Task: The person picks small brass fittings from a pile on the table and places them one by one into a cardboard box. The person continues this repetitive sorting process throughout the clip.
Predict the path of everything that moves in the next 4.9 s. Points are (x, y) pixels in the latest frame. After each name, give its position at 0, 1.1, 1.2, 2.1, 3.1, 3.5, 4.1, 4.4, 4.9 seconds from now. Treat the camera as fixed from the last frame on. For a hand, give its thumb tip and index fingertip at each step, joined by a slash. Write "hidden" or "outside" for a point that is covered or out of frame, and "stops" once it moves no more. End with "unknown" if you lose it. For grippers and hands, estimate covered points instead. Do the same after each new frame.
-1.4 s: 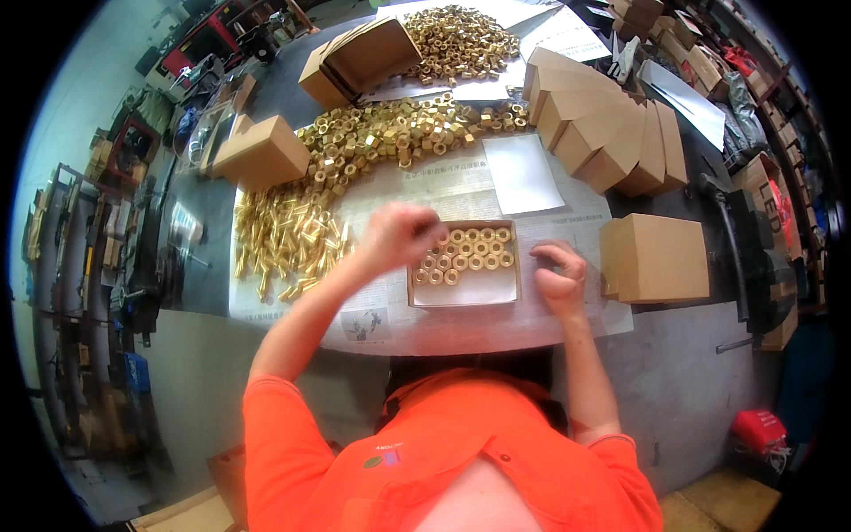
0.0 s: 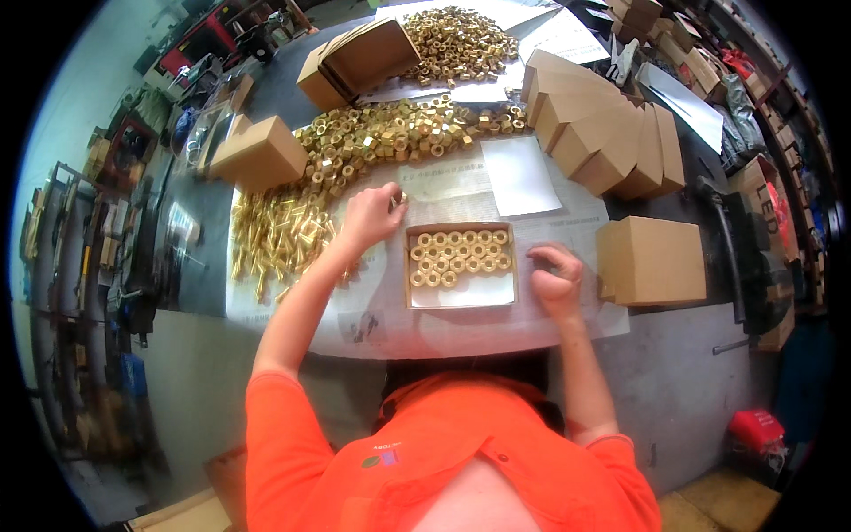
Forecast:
brass hex nut: (399, 198) (464, 274) stops
brass hex nut: hidden hidden hidden hidden hidden hidden (406, 156) (404, 169) (455, 265)
left hand: (403, 207)/(396, 199) (460, 285)/(453, 281) (458, 284)/(452, 279) (454, 286)/(456, 276) (405, 167)/(405, 151) (400, 162)/(394, 148) (407, 160)/(396, 151) (408, 178)/(399, 169) (473, 285)/(457, 266)

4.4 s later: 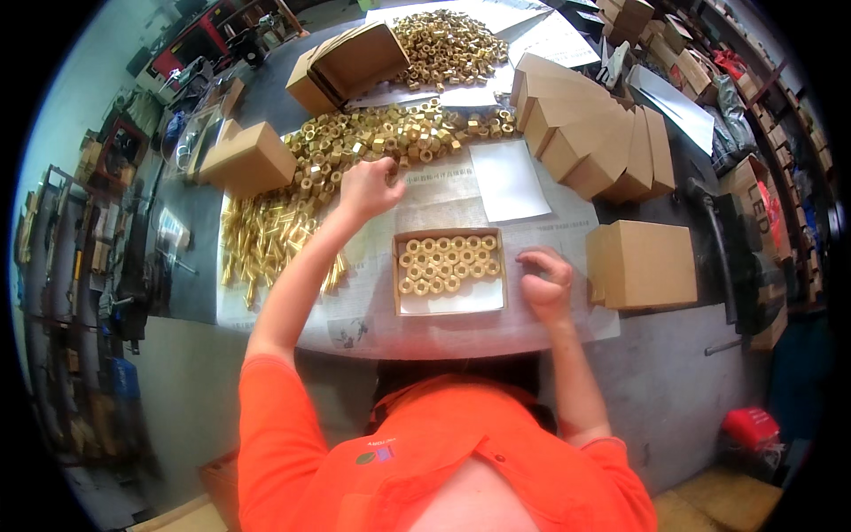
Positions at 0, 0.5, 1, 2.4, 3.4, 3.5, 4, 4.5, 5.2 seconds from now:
brass hex nut: (394, 174) (445, 271) (467, 281) stops
brass hex nut: hidden hidden hidden (391, 165) (475, 292) (483, 291) (482, 282) stops
brass hex nut: hidden hidden hidden hidden hidden hidden hidden (399, 155) (396, 188)
left hand: (398, 184)/(389, 174) (463, 291)/(447, 272) (465, 293)/(461, 286) (393, 178)/(383, 166) (482, 294)/(477, 290) (486, 295)/(482, 291) (482, 289)/(475, 280) (407, 173)/(397, 159) (401, 193)/(394, 181)

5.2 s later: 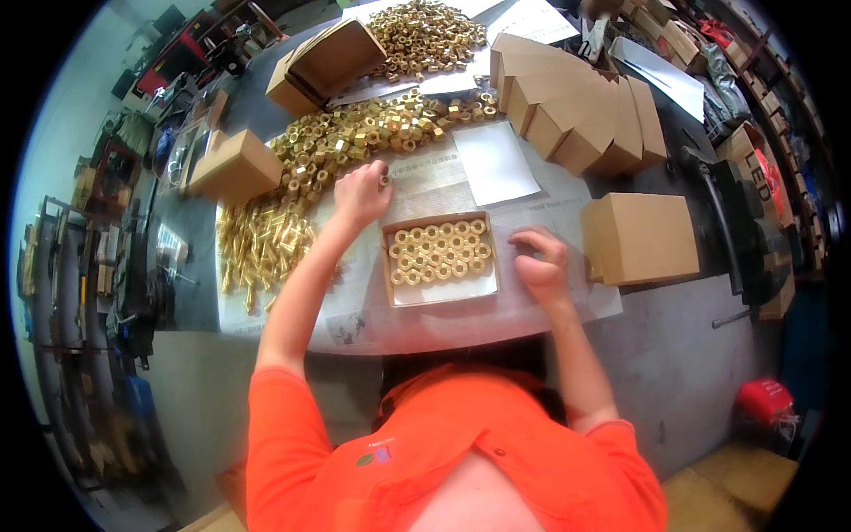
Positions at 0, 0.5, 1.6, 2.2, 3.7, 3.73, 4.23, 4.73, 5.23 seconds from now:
brass hex nut: (384, 181) (399, 184) (485, 278) stops
brass hex nut: hidden hidden hidden (378, 170) (470, 281) stops
left hand: (389, 185)/(382, 174) (396, 194)/(396, 185) (473, 283)/(485, 277) (385, 176)/(383, 166) (458, 293)/(470, 274) (459, 291)/(470, 273) (450, 243)/(444, 230) (398, 187)/(390, 181) (400, 192)/(400, 192)
right hand: (524, 257)/(515, 241) (523, 256)/(514, 241) (524, 258)/(516, 239) (525, 257)/(516, 240) (524, 258)/(516, 241) (524, 258)/(516, 241) (525, 257)/(516, 240) (529, 256)/(520, 241) (545, 246)/(531, 231)

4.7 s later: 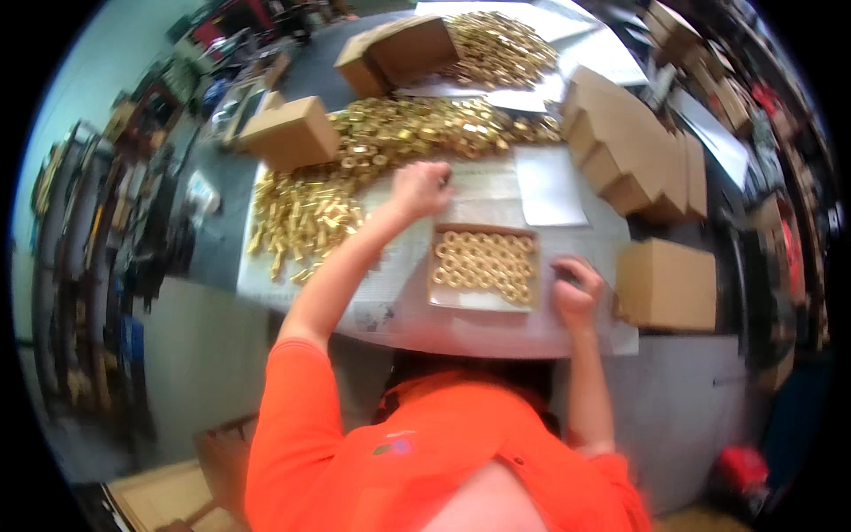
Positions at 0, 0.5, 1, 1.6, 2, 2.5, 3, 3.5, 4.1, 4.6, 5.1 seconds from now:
brass hex nut: (443, 181) (452, 181) (477, 261) (493, 293) stops
brass hex nut: hidden hidden hidden hidden hidden (427, 137) (427, 152) (416, 184) (473, 293) (476, 292) (480, 293)
left hand: (451, 188)/(445, 181) (452, 194)/(452, 194) (473, 264)/(473, 257) (480, 300)/(481, 293) (482, 261)/(486, 250) (436, 143)/(418, 137) (429, 170)/(426, 159) (421, 189)/(416, 186) (459, 299)/(464, 293) (466, 298)/(473, 292) (423, 160)/(428, 146)

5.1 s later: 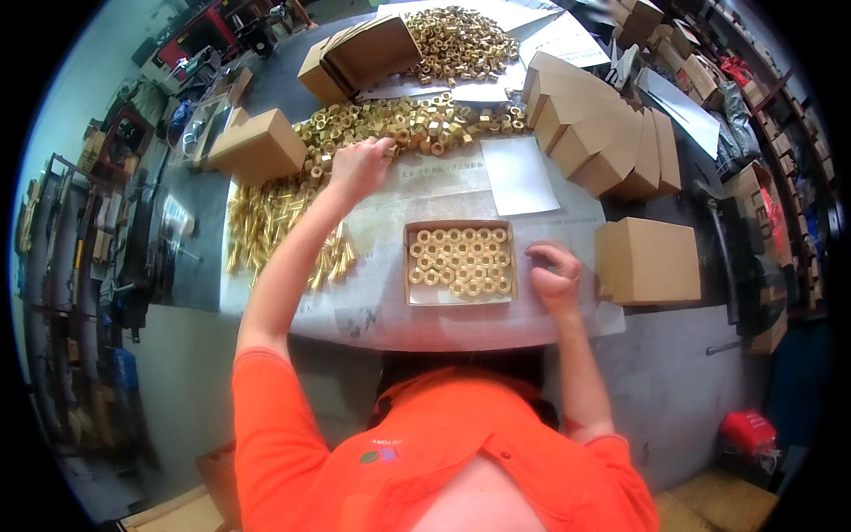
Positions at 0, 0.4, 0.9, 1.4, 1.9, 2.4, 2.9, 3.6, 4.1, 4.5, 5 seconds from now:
brass hex nut: (391, 150) (395, 157) (395, 188) (440, 290) stops
brass hex nut: hidden hidden hidden hidden hidden hidden hidden (383, 163) (411, 250) (421, 290) (424, 291)
left hand: (387, 162)/(391, 147) (385, 168)/(388, 151) (396, 204)/(399, 184) (429, 299)/(446, 285) (431, 293)/(441, 285) (428, 286)/(437, 281) (390, 153)/(383, 144) (387, 169)/(379, 164) (403, 254)/(413, 247) (410, 295)/(412, 290) (415, 293)/(417, 289)

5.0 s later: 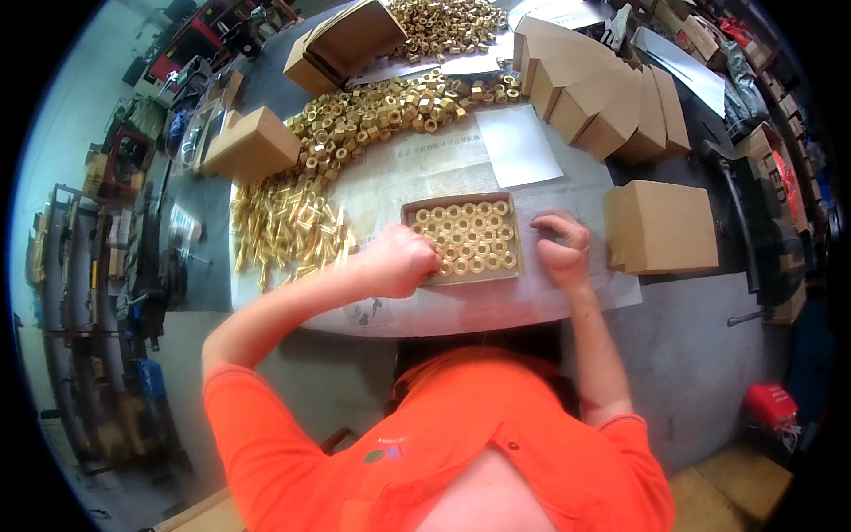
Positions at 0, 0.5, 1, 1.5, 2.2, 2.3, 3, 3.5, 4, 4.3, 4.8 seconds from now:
white paper sheet: (517, 146) (517, 146) (524, 136) (507, 117) (448, 198) (453, 224) (462, 241) stops
left hand: (421, 274)/(423, 269) (520, 186)/(517, 169) (510, 173)/(509, 169) (467, 131)/(470, 127) (406, 198)/(404, 184) (411, 215)/(405, 193) (424, 245)/(431, 229) (430, 254)/(424, 241) (425, 245)/(417, 218) (426, 252)/(420, 227) (433, 273)/(427, 247)
right hand: (547, 242)/(537, 225) (544, 242)/(536, 224) (543, 243)/(536, 226) (561, 237)/(547, 217) (551, 231)/(527, 202) (543, 248)/(521, 223) (511, 278)/(518, 266) (482, 279)/(470, 238) (460, 293)/(438, 238) (474, 308)/(456, 248) (462, 289)/(438, 237)

